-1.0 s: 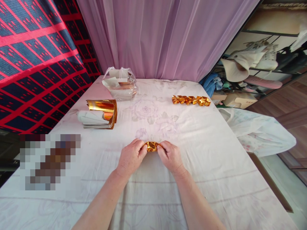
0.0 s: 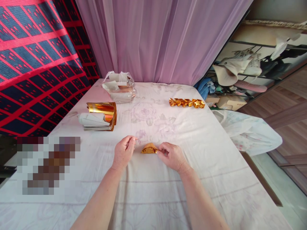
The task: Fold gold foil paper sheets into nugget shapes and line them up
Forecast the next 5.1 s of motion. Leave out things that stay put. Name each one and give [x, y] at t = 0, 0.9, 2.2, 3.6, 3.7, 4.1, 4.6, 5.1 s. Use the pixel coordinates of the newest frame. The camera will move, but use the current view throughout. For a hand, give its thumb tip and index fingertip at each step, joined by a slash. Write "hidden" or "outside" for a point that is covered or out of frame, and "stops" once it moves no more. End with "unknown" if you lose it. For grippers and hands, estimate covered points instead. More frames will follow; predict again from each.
folded gold foil nugget: [149, 149] [164, 104] stops
gold foil paper sheet: [102, 108] [102, 108] [102, 108] [102, 108] [102, 108] [102, 107] [108, 109] [115, 111]
left hand: [134, 138]/[137, 141] [123, 132]/[127, 136] [125, 133]/[129, 136] [119, 129]/[121, 130] [116, 125]/[117, 126] [120, 116]/[118, 111] unknown
right hand: [160, 152]/[160, 154] [167, 109]/[166, 112] [165, 110]/[165, 115] [166, 141]/[165, 145] stops

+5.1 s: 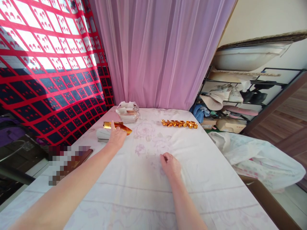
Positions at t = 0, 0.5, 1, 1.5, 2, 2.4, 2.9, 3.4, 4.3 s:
gold foil paper sheet: [123, 128] [144, 152] [142, 154] [150, 144] [137, 150] [137, 162] [135, 171] [136, 174] [140, 165]
left hand: [124, 134]/[126, 138] [152, 164]/[149, 166] [142, 165]/[144, 166] [136, 160]/[138, 157] [125, 149]/[130, 151] [118, 147]/[127, 152] [130, 160]/[131, 150] [131, 163]/[138, 159] [134, 162]/[136, 152]
right hand: [162, 155]/[162, 160] [162, 154]/[160, 155] [154, 157]/[152, 155] [165, 149]/[164, 149] [153, 154]/[151, 154] [149, 169]/[146, 171] [152, 179]/[145, 185] [150, 184]/[145, 188] [150, 163]/[149, 168]

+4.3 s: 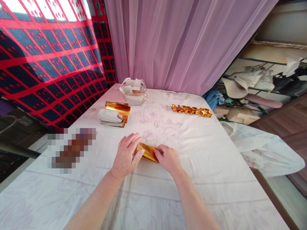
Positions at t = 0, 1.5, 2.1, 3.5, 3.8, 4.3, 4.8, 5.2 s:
left hand: [142, 150]/[143, 139] [152, 159]/[153, 156] [151, 160]/[152, 156] [141, 148]/[141, 149] stops
right hand: [157, 150]/[156, 154] [155, 150]/[155, 149] [156, 151]/[155, 145] [161, 146]/[159, 146] [160, 146]/[158, 146] [159, 146]/[161, 149] stops

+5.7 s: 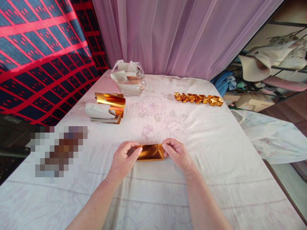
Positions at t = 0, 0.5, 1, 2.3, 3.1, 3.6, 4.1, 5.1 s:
left hand: [139, 148]/[139, 148] [139, 148]/[139, 147] [140, 147]/[139, 139] [142, 150]/[143, 148] [144, 153]/[143, 148] stops
right hand: [161, 144]/[163, 148] [161, 143]/[162, 147] [162, 144]/[161, 146] [161, 144]/[157, 145] [155, 151]/[157, 145] [155, 158]/[156, 145] [160, 161]/[155, 147] [156, 154]/[151, 154]

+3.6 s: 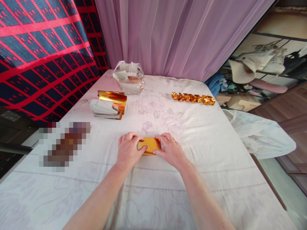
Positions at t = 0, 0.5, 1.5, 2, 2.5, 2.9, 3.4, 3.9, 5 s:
left hand: [144, 146]/[143, 141] [144, 146]/[143, 141] [145, 146]/[143, 141] [145, 146]/[143, 141] [145, 145]/[143, 141] [144, 146]/[142, 141] [144, 145]/[142, 140] [146, 149]/[143, 140] [137, 153]/[141, 142]
right hand: [155, 150]/[155, 139] [159, 153]/[154, 141] [156, 147]/[151, 146] [152, 150]/[148, 151] [151, 151]/[149, 152] [159, 151]/[155, 151] [152, 163]/[150, 150] [154, 167]/[150, 154] [155, 167]/[151, 155]

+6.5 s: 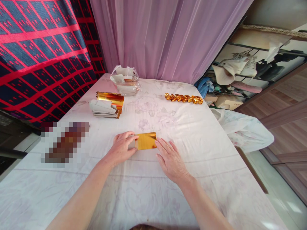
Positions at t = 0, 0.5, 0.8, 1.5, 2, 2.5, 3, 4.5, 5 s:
left hand: [134, 148]/[138, 139] [133, 148]/[138, 139] [140, 153]/[148, 149] [133, 153]/[137, 151] [140, 149]/[140, 148] [140, 147]/[139, 149] [139, 143]/[140, 143] [152, 159]/[152, 148] [152, 159]/[152, 148]
right hand: [158, 154]/[153, 142] [153, 154]/[153, 140] [151, 154]/[153, 140] [151, 154]/[152, 140] [152, 153]/[152, 141] [156, 148]/[153, 146] [158, 143]/[156, 145] [157, 140]/[157, 144] [157, 140]/[157, 145]

